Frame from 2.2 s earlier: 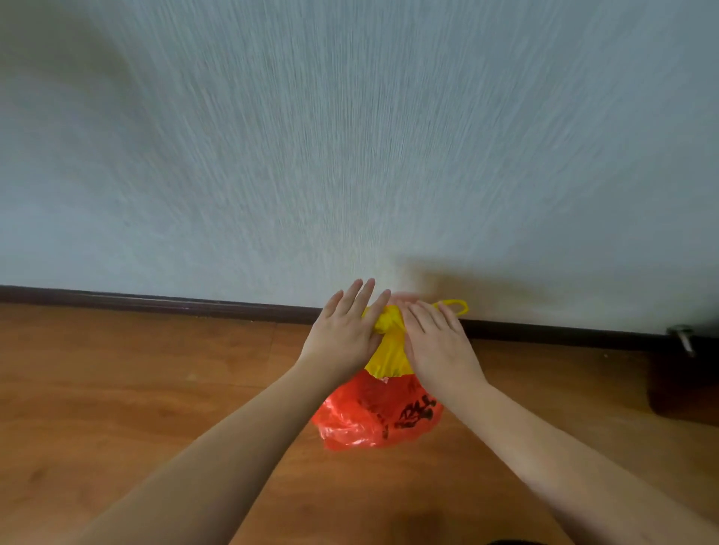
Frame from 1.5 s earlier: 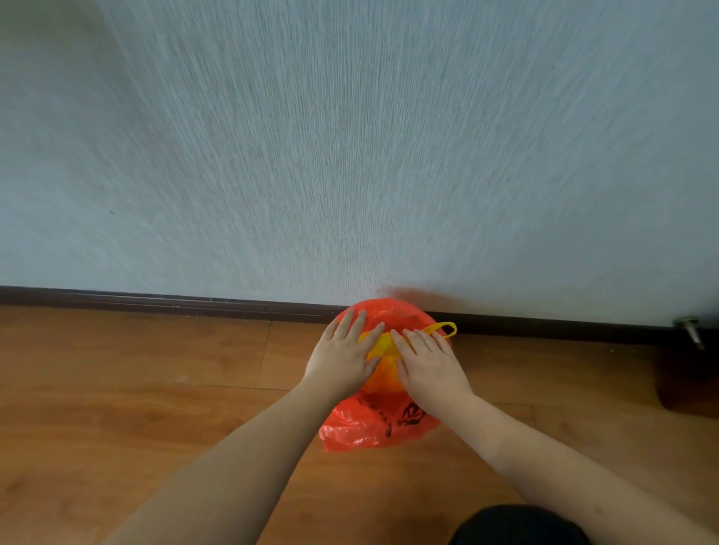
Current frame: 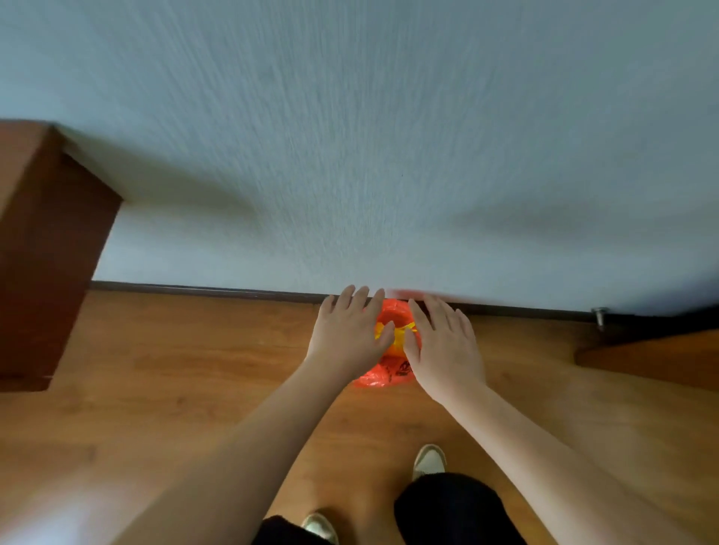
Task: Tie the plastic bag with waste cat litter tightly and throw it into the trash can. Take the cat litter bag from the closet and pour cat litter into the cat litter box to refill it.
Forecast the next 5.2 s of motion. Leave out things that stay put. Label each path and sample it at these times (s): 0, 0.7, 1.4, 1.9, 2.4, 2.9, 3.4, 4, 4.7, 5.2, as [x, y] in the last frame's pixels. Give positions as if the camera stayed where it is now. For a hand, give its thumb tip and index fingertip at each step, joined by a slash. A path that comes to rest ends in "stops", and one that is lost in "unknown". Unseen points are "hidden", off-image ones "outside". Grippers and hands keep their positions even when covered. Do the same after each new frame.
left hand: [392, 318]/[381, 285] [472, 331]/[396, 205] unknown
right hand: [407, 326]/[414, 299] [595, 336]/[551, 226] unknown

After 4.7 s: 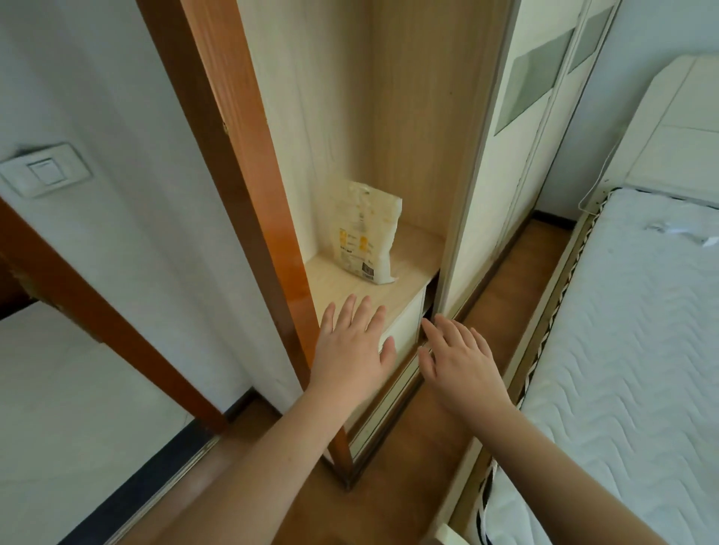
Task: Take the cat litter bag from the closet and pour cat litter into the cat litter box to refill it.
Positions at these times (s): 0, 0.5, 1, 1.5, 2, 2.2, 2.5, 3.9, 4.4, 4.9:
cream and yellow cat litter bag: [362, 230] [362, 230] [362, 230] [362, 230] [362, 230] [362, 230] [357, 228] [419, 261] [521, 267] [633, 336]
left hand: [392, 333]/[384, 299] [392, 264]/[385, 243] [399, 233]/[387, 224] [405, 197]/[398, 189] [378, 201]/[375, 189] [367, 202]/[368, 182] [342, 207]/[350, 187] [401, 205]/[412, 203] [520, 197]/[524, 206] [639, 249]/[652, 247]
right hand: [421, 345]/[424, 319] [413, 276]/[422, 256] [416, 235]/[422, 223] [427, 199]/[425, 194] [396, 195]/[398, 181] [379, 198]/[384, 180] [377, 201]/[376, 186] [470, 217]/[464, 217] [589, 237]/[585, 233] outside

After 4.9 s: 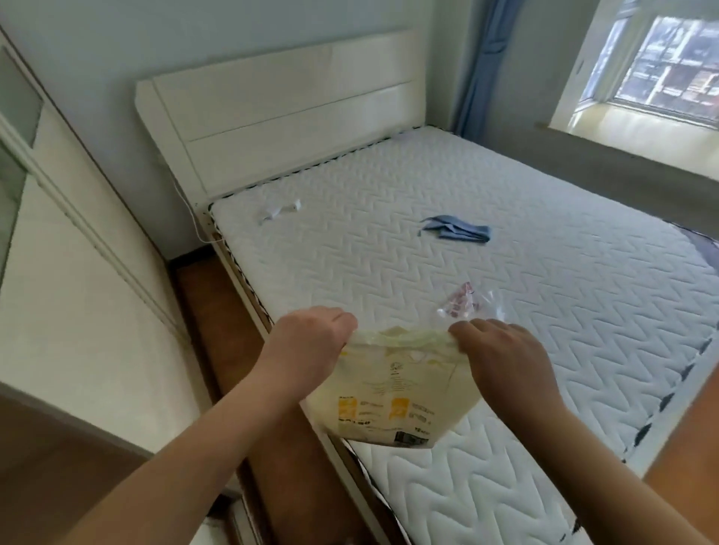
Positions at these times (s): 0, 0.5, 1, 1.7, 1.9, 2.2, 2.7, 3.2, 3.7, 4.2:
cream and yellow cat litter bag: [388, 387] [486, 387] [600, 435] outside outside outside outside outside outside outside
left hand: [328, 344]/[338, 339] [467, 317]/[460, 319] [623, 352]/[610, 349] outside outside outside outside outside outside outside
right hand: [472, 366]/[463, 354] [590, 386]/[583, 378] outside outside unknown

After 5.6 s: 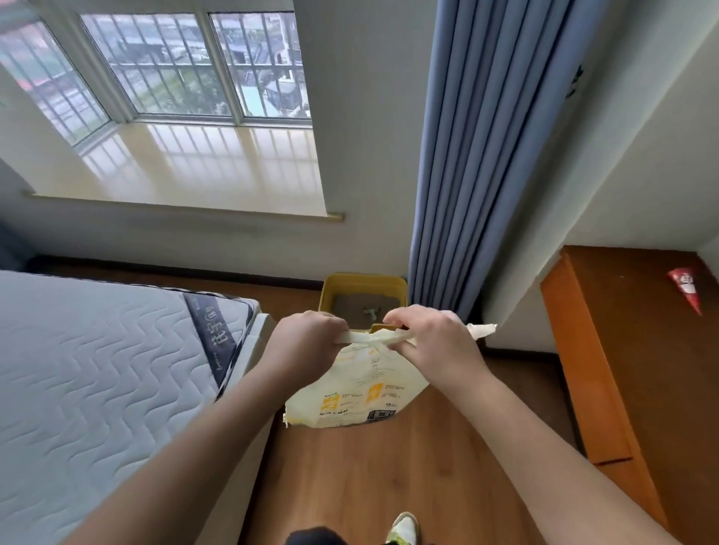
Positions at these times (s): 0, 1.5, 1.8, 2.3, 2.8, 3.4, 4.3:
cream and yellow cat litter bag: [359, 380] [328, 230] [328, 227] [327, 216] [321, 261] [330, 277] [329, 285]
left hand: [343, 332]/[342, 337] [307, 247]/[305, 251] [313, 234]/[306, 241] [308, 244]/[306, 245] [311, 279]/[307, 277] [297, 307]/[299, 308] [289, 292]/[290, 292]
right hand: [388, 340]/[385, 323] [351, 185]/[346, 192] [317, 159]/[308, 152] [309, 224]/[305, 233] [317, 251]/[314, 248] [327, 253]/[331, 253] [345, 258]/[346, 256]

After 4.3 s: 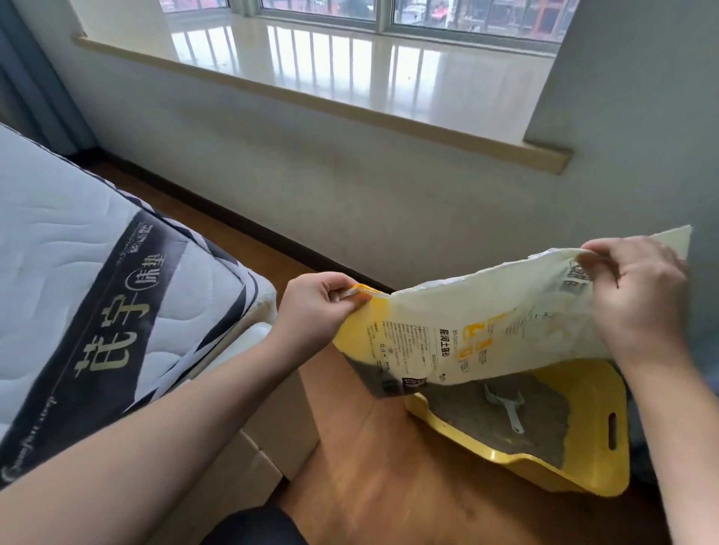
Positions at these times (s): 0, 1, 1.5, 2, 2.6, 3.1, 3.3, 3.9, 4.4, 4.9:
cream and yellow cat litter bag: [494, 320] [457, 324] [455, 349] [464, 356] [469, 346] [468, 344] [450, 340] [448, 349] [443, 347] [458, 359]
left hand: [366, 293]/[368, 295] [367, 272]/[369, 276] [386, 291]/[387, 295] [388, 303]/[385, 306] [389, 309]/[384, 305] [388, 285]/[393, 282] [386, 287]/[391, 284] [389, 296]/[391, 300] [386, 294]/[385, 296] [395, 302]/[395, 302]
right hand: [581, 255]/[583, 251] [521, 296]/[521, 289] [448, 306]/[448, 300] [445, 306]/[444, 310] [458, 294]/[453, 297] [476, 286]/[470, 282] [481, 303]/[478, 293] [527, 320]/[519, 320] [526, 317]/[519, 318] [548, 338]/[539, 343]

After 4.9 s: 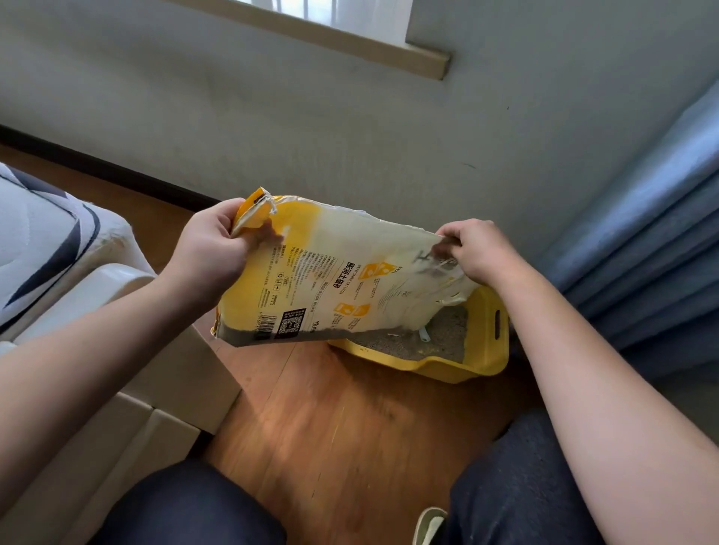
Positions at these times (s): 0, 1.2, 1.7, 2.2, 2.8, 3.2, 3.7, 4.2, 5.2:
cream and yellow cat litter bag: [354, 275] [371, 282] [381, 286] [386, 292] [385, 295] [387, 291] [381, 276] [395, 257] [379, 184]
left hand: [276, 220]/[278, 222] [290, 234]/[292, 235] [289, 245]/[280, 252] [295, 277]/[285, 275] [284, 317]/[282, 314] [374, 280]/[367, 260] [376, 237]/[364, 249] [381, 226]/[371, 238] [329, 176]/[322, 192]
right hand: [437, 246]/[429, 250] [449, 247]/[443, 252] [450, 231]/[438, 237] [435, 221]/[423, 228] [415, 230]/[401, 237] [396, 223]/[384, 229] [384, 213]/[380, 217] [511, 199]/[488, 206] [438, 193]/[438, 194]

